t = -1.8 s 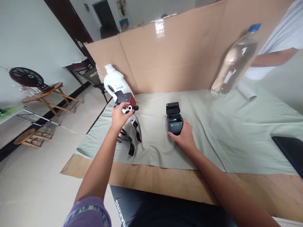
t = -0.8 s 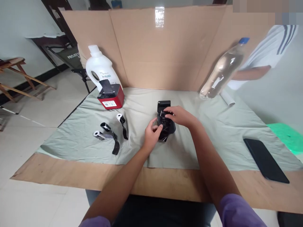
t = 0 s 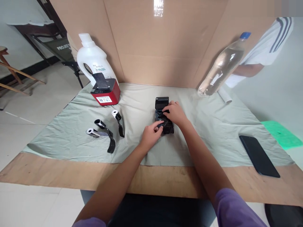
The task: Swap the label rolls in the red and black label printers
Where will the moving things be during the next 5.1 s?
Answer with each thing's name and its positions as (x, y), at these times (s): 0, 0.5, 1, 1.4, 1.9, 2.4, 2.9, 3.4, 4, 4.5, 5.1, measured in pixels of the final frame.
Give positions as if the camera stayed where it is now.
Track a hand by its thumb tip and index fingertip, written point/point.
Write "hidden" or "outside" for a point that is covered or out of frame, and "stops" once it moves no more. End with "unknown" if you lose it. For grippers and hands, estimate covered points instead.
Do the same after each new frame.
black label printer: (164, 120) (164, 119) (164, 119) (163, 118) (163, 121) (164, 120) (169, 117) (201, 101) (219, 108) stops
left hand: (162, 127)/(165, 122) (165, 130)/(163, 120) (164, 131)/(164, 129) (165, 133)/(163, 139) (165, 134)/(163, 140) (159, 126)/(158, 130) (168, 112)/(163, 112) (201, 96)/(196, 101) (220, 104)/(215, 105) (101, 98)/(101, 98) (97, 89)/(101, 88)
right hand: (165, 112)/(162, 112) (166, 105)/(165, 103) (167, 103)/(166, 104) (167, 104)/(168, 107) (166, 114)/(167, 114) (164, 115)/(167, 109) (168, 129)/(175, 110) (199, 109)/(208, 96) (213, 115)/(224, 107) (215, 102)/(229, 89) (107, 105)/(117, 88)

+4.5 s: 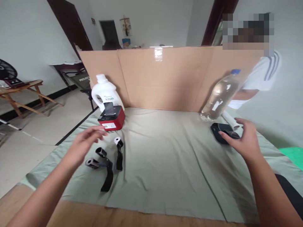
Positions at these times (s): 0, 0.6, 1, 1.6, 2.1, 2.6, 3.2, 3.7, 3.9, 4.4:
red label printer: (112, 119) (111, 117) (116, 114) (166, 136) (165, 136) (164, 137) (164, 137) stops
left hand: (104, 130)/(104, 129) (104, 115)/(107, 114) (107, 115)/(106, 107) (157, 141)/(155, 128) (153, 142)/(152, 130) (152, 144)/(148, 131) (154, 145)/(152, 134) stops
right hand: (219, 131)/(231, 118) (110, 130)/(122, 113) (117, 125)/(124, 107) (165, 152)/(175, 135) (164, 150)/(173, 134) (164, 151)/(174, 134) (167, 151)/(175, 137) (168, 151)/(173, 139) (173, 149)/(179, 135) (177, 130)/(175, 122)

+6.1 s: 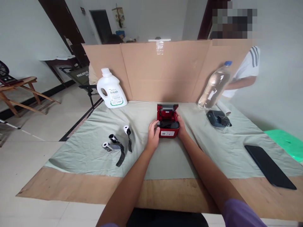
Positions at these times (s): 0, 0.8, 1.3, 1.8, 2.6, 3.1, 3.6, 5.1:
red label printer: (168, 124) (164, 123) (162, 123) (161, 122) (159, 121) (161, 122) (163, 119) (167, 121)
black label roll with white core: (167, 123) (165, 117) (159, 109) (115, 112) (120, 119) stops
purple-black label roll with white core: (107, 146) (107, 146) (107, 146) (107, 146) (107, 145) (106, 145) (132, 120) (167, 114)
right hand: (177, 115)/(172, 111) (168, 120)/(166, 122) (161, 114)/(159, 115) (115, 114)/(119, 115) (108, 151)/(111, 145) (107, 146)/(103, 142) (136, 124)/(135, 118) (169, 114)/(167, 111)

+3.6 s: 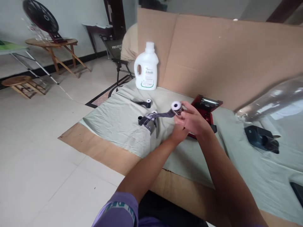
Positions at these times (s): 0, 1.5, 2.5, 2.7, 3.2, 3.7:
red label printer: (203, 119) (207, 122) (207, 122) (207, 123) (201, 124) (201, 123)
black label roll with white core: (148, 103) (148, 103) (148, 103) (148, 103) (143, 105) (138, 107)
purple-black label roll with white core: (177, 108) (207, 114) (204, 125) (206, 125) hidden hidden
left hand: (192, 122)/(194, 121) (207, 122)/(199, 113) (195, 121)/(202, 123) (196, 123)/(205, 128) (164, 97)/(164, 95) (148, 108)/(141, 106)
right hand: (181, 114)/(179, 107) (210, 115)/(206, 111) (219, 109)/(217, 109) (222, 105)/(219, 104) (213, 122)/(212, 113) (213, 122)/(210, 114)

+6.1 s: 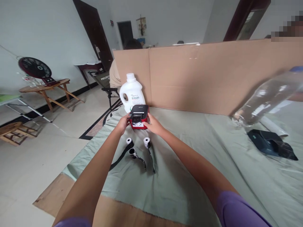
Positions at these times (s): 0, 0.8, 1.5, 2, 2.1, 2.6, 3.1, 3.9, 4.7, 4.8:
black label printer: (269, 144) (268, 144) (200, 151) (201, 151) (203, 151) (202, 152) stops
left hand: (130, 115)/(131, 112) (221, 209)/(230, 196) (223, 212)/(228, 197) (204, 174)/(214, 172) (192, 150)/(196, 141) (186, 158)/(189, 141) (181, 153)/(190, 144) stops
right hand: (143, 123)/(144, 114) (254, 140)/(265, 133) (188, 148)/(198, 138) (208, 134)/(198, 135) (209, 135)/(198, 136) (211, 135)/(202, 136) (213, 135)/(207, 135) stops

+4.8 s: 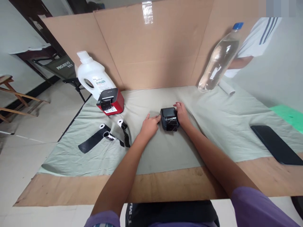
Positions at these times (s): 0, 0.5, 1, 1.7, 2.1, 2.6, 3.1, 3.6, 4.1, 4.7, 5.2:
left hand: (154, 124)/(163, 117) (154, 124)/(162, 117) (154, 124)/(162, 117) (154, 124)/(162, 117) (155, 124)/(162, 117) (154, 125)/(162, 117) (155, 124)/(163, 117) (155, 124)/(161, 115) (155, 123)/(157, 110) (161, 110)/(165, 104) (168, 116)/(169, 113)

